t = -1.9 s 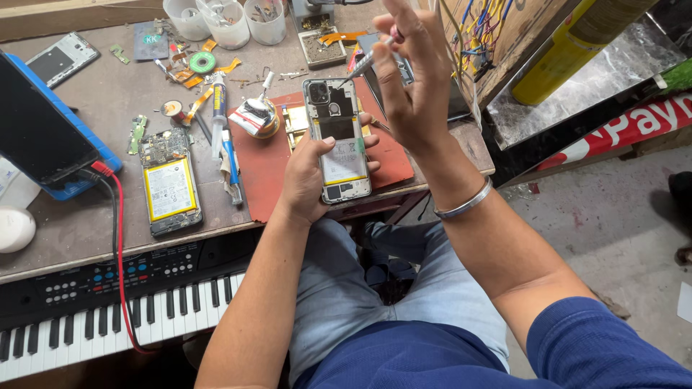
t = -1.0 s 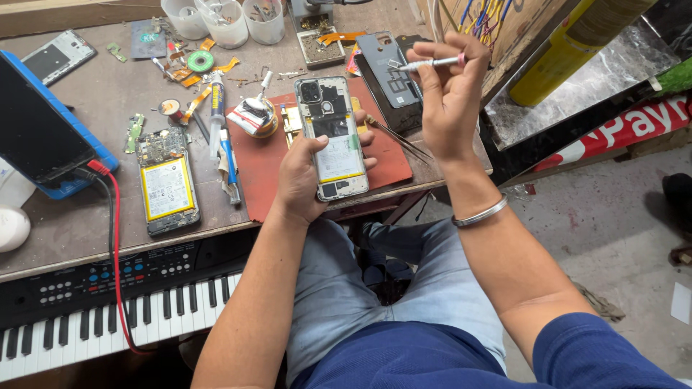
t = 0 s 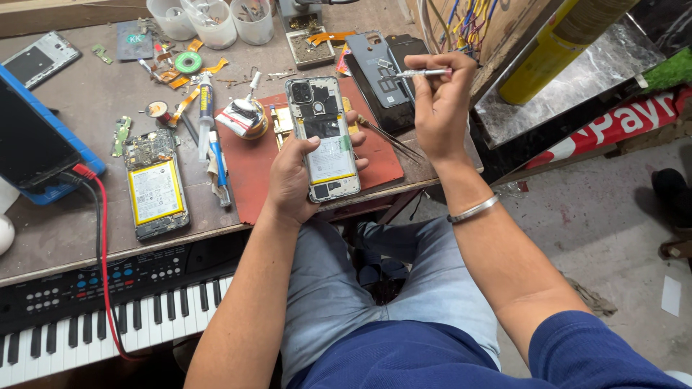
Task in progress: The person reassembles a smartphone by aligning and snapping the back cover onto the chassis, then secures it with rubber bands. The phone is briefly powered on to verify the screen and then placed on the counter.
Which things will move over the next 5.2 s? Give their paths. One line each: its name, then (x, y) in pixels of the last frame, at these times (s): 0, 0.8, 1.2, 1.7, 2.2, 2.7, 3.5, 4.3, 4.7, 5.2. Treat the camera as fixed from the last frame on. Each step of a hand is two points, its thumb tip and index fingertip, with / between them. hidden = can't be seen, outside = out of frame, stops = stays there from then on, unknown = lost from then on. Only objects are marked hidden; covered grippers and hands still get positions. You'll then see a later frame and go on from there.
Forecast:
silver precision screwdriver with pink cap: (419, 73) (381, 84) (381, 87) (379, 87) (381, 84) (382, 85) (376, 71) (368, 57) (380, 47) (372, 53)
right hand: (418, 73)/(434, 58) (381, 90)/(408, 81) (381, 92)/(406, 83) (379, 93)/(402, 85) (382, 89)/(405, 80) (382, 89)/(404, 79) (386, 69)/(401, 23) (380, 46)/(399, 5) (391, 46)/(412, 16) (381, 53)/(398, 25)

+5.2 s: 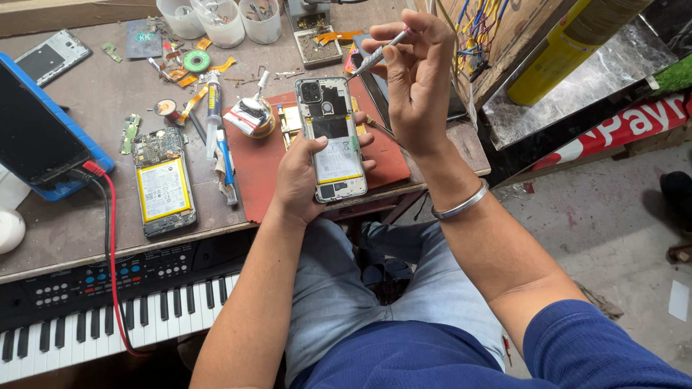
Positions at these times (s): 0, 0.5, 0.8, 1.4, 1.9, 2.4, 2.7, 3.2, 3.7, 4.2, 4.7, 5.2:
silver precision screwdriver with pink cap: (379, 53) (375, 58) (380, 56) (377, 57) (390, 43) (430, 59) (428, 63) (428, 61) (403, 51) (384, 55) (381, 54) (355, 57)
right hand: (389, 52)/(406, 25) (388, 55)/(397, 31) (398, 49)/(406, 29) (391, 37)/(401, 16) (382, 61)/(424, 6) (425, 65)/(448, 38) (423, 69)/(440, 34) (421, 66)/(441, 32) (399, 58)/(455, 19) (379, 60)/(430, 14) (375, 61)/(424, 14) (368, 47)/(372, 16)

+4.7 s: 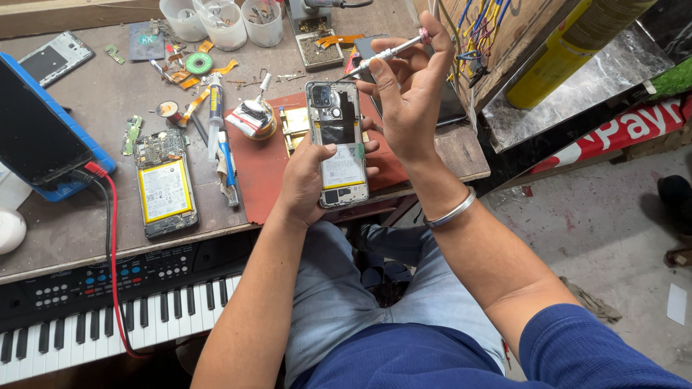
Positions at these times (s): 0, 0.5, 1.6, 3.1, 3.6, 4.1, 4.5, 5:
smartphone with exposed back: (336, 144) (336, 144) (337, 145) (327, 142) (327, 141) (325, 141) (317, 137) (313, 135)
silver precision screwdriver with pink cap: (382, 57) (357, 61) (362, 53) (433, 74) (421, 73) (426, 72) (431, 85) (415, 139)
left hand: (332, 146)/(351, 113) (332, 146)/(352, 114) (334, 145)/(353, 113) (320, 142)/(346, 110) (320, 143)/(344, 110) (317, 142)/(347, 110) (309, 137)/(330, 102) (305, 137)/(324, 102)
right hand: (376, 65)/(425, 18) (369, 51)/(374, 20) (370, 54)/(384, 15) (426, 80)/(448, 55) (415, 77)/(432, 61) (419, 77)/(448, 46) (422, 93)/(482, 62) (406, 145)/(454, 120)

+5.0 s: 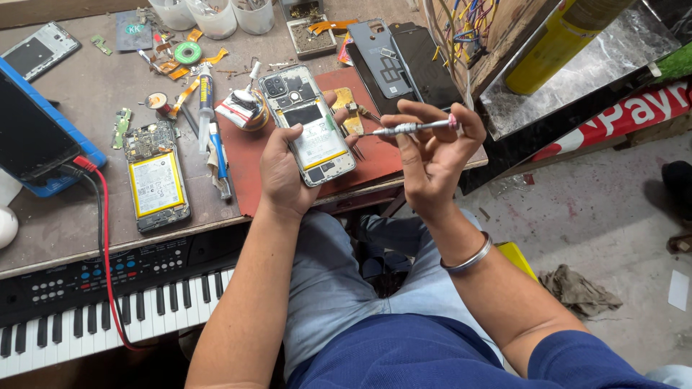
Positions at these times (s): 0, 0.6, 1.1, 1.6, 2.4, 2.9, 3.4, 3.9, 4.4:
silver precision screwdriver with pink cap: (411, 128) (399, 152) (399, 152) (375, 137) (385, 135) (399, 122) (386, 137) (386, 133) (403, 119)
right hand: (402, 134)/(450, 107) (391, 159)/(434, 132) (392, 160)/(433, 131) (367, 156)/(371, 107) (368, 141)/(365, 138) (385, 130)/(398, 81) (368, 147)/(372, 128) (364, 148)/(370, 137) (384, 126)/(377, 99)

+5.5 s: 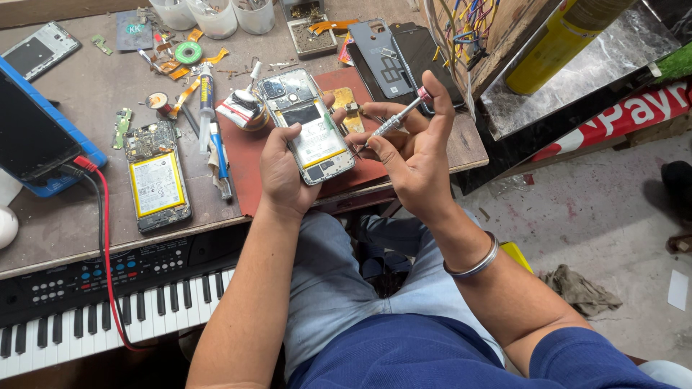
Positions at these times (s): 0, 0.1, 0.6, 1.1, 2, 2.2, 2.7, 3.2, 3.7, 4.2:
silver precision screwdriver with pink cap: (391, 123) (389, 124) (386, 126) (371, 146) (374, 139) (381, 136) (380, 138) (411, 108) (371, 127) (374, 132)
left hand: (296, 127)/(319, 94) (295, 127)/(320, 95) (296, 126)/(330, 96) (297, 126)/(324, 95) (299, 125)/(321, 92) (298, 126)/(319, 93) (298, 127)/(317, 92) (296, 125)/(317, 94) (260, 110)/(306, 85) (267, 111)/(305, 86)
right hand: (375, 137)/(426, 77) (375, 139)/(422, 78) (370, 144)/(416, 82) (364, 144)/(388, 114) (386, 129)/(396, 67) (373, 127)/(391, 77) (359, 153)/(388, 82) (392, 109)/(427, 57) (365, 107)/(368, 75) (395, 49)/(379, 30)

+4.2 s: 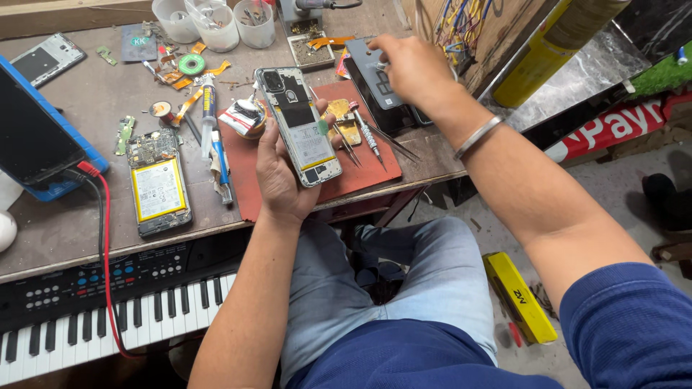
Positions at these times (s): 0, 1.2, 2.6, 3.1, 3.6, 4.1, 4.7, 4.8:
smartphone with exposed back: (297, 126) (323, 118) (325, 151) (323, 151) (315, 107) (308, 115) stops
small SIM tray: hidden (374, 49) (345, 124) hidden hidden hidden hidden hidden
left hand: (268, 120)/(304, 97) (321, 134)/(304, 86) (308, 167)/(322, 137) (307, 166)/(321, 135) (312, 123)/(288, 84) (306, 128)/(281, 99) (267, 120)/(277, 100) (266, 118)/(275, 98)
right hand: (389, 64)/(374, 46) (380, 31)/(375, 25) (346, 118)/(342, 109) (351, 153)/(339, 132) (342, 140)/(362, 94) (331, 144)/(335, 109) (327, 142)/(344, 98) (325, 142)/(343, 98)

